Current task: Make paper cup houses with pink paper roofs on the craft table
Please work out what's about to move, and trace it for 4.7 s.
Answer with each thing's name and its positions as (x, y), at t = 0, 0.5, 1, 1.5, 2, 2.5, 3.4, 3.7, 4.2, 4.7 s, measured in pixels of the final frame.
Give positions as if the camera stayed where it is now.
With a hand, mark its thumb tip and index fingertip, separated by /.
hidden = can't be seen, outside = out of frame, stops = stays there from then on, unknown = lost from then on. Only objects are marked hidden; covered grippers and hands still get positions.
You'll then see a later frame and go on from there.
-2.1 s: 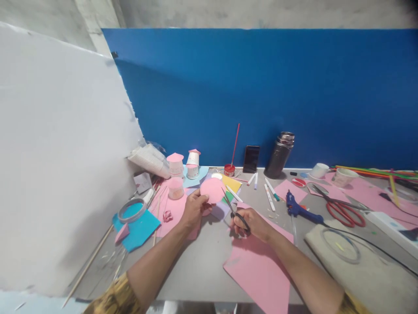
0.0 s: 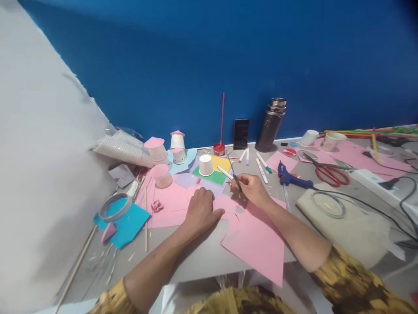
pink paper circle: (223, 207) (224, 208) (213, 194) (208, 192) (231, 230) (206, 190) (199, 182) stops
black-handled scissors: (235, 179) (229, 181) (225, 178) (229, 185) (220, 194) (229, 182) (222, 200) stops
left hand: (219, 210)/(213, 204) (217, 211)/(215, 204) (210, 192)/(208, 195) (207, 184)/(204, 189) (233, 218)/(235, 222) (203, 182)/(201, 186) (192, 175)/(194, 182) (191, 174)/(192, 182) (193, 175)/(193, 184) (193, 175)/(194, 185)
right hand: (229, 180)/(235, 188) (225, 186)/(230, 190) (223, 185)/(227, 186) (225, 188)/(228, 192) (229, 200)/(229, 197) (225, 186)/(229, 194) (220, 205)/(222, 211) (220, 208)/(223, 215) (217, 212)/(224, 217) (216, 212)/(226, 217)

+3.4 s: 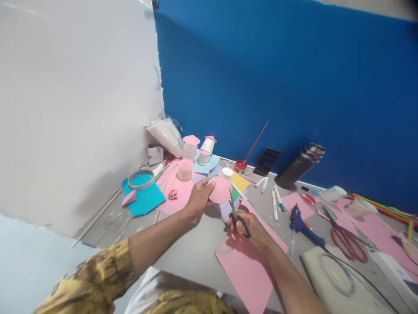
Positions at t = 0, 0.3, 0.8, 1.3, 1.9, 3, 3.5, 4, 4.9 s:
pink paper circle: (220, 190) (220, 190) (221, 191) (221, 191) (221, 190) (222, 190) (220, 187) (220, 184) (231, 199)
black-handled scissors: (234, 216) (234, 219) (231, 218) (230, 217) (230, 216) (231, 216) (233, 217) (237, 214) (242, 226)
left hand: (218, 182)/(214, 188) (217, 181)/(213, 187) (218, 182)/(212, 190) (218, 182)/(213, 190) (223, 191)/(223, 191) (223, 193)/(224, 191) (221, 189)/(219, 190) (222, 190)/(218, 192) (233, 204)/(229, 205)
right hand: (235, 221)/(230, 226) (233, 224)/(230, 230) (228, 225)/(229, 233) (225, 224)/(231, 233) (227, 226)/(231, 233) (226, 225)/(233, 233) (228, 225)/(235, 230) (238, 225)/(243, 225) (236, 205)/(239, 207)

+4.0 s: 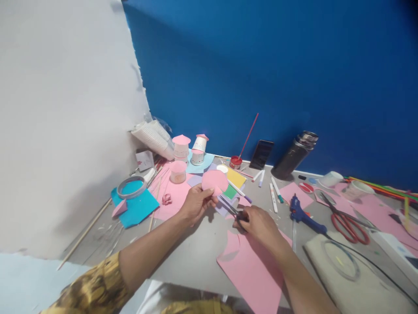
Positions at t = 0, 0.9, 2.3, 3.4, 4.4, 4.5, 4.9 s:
pink paper circle: (215, 182) (228, 196) (229, 195) (233, 201) (234, 214) (234, 214) (231, 203)
black-handled scissors: (235, 212) (239, 225) stops
left hand: (217, 188)/(213, 191) (230, 202)/(226, 203) (230, 204)/(225, 210) (231, 207)/(224, 212) (232, 208)/(226, 217) (233, 209)/(226, 219) (227, 199)/(221, 208)
right hand: (238, 222)/(243, 222) (233, 202)/(236, 204) (231, 204)/(235, 211) (243, 197)/(237, 197) (234, 207)/(238, 211) (234, 206)/(239, 211) (235, 206)/(236, 193)

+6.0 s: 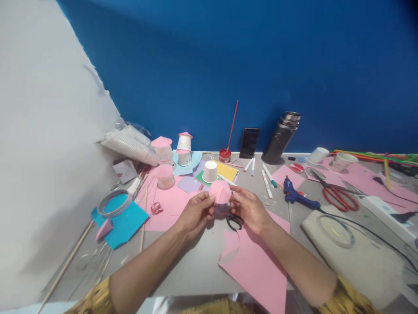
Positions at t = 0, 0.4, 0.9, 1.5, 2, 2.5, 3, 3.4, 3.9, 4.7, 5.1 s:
pink paper circle: (220, 192) (221, 193) (220, 192) (217, 186) (221, 175) (234, 181) (244, 192) stops
blue hot glue gun: (293, 194) (293, 194) (293, 194) (293, 194) (296, 192) (296, 208) (278, 233) (278, 234) (281, 230) (282, 234) (287, 224)
left hand: (219, 197)/(212, 204) (219, 198)/(214, 205) (219, 198)/(213, 205) (215, 195)/(210, 196) (218, 183)/(213, 185) (228, 187)/(225, 190) (240, 197)/(234, 201) (241, 198)/(234, 200) (241, 199)/(236, 200) (241, 200)/(236, 201) (239, 197)/(233, 202)
right hand: (231, 195)/(229, 190) (226, 202)/(230, 209) (226, 201)/(231, 208) (275, 192)/(273, 195) (302, 198)/(296, 191) (302, 211)/(289, 197) (286, 234)/(270, 221) (287, 233)/(270, 222) (286, 232)/(272, 222) (281, 233)/(271, 225) (290, 226)/(278, 216)

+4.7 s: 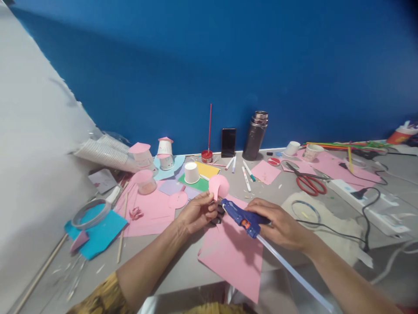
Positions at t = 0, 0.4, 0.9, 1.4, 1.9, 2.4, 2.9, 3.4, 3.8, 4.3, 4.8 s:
pink paper circle: (219, 187) (218, 186) (218, 186) (219, 188) (217, 193) (219, 196) (215, 194) (217, 190) (216, 192) (215, 195) (216, 196)
blue hot glue gun: (243, 218) (251, 210) (264, 181) stops
right hand: (251, 221)/(242, 215) (260, 214)/(250, 205) (267, 188)/(263, 179) (212, 197)/(213, 195) (217, 197)/(217, 199) (224, 190)/(228, 202) (213, 204)/(214, 202) (216, 198)/(217, 206) (215, 201)/(217, 207) (216, 202)/(218, 208) (217, 201)/(216, 201)

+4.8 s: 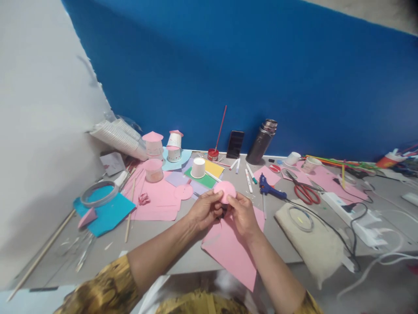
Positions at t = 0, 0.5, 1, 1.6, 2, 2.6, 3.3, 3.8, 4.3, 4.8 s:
pink paper circle: (225, 192) (221, 188) (217, 179) (186, 157) (208, 179) (210, 181) (224, 174) (227, 172) (225, 175) (225, 176)
white paper cup: (199, 167) (199, 167) (199, 167) (199, 167) (199, 167) (199, 167) (198, 167) (196, 164) (194, 176) (192, 178)
left hand: (226, 192)/(221, 197) (221, 186)/(215, 192) (221, 187)/(217, 185) (191, 165)/(184, 165) (207, 182)/(207, 178) (212, 184)/(211, 184) (203, 173)/(195, 162) (192, 166)/(198, 159) (189, 172)/(197, 171) (190, 171)/(198, 173)
right hand: (226, 196)/(224, 196) (223, 198)/(223, 203) (237, 185)/(237, 193) (223, 176)/(226, 188) (220, 183)/(221, 173) (219, 179)/(218, 184) (230, 174)/(231, 177) stops

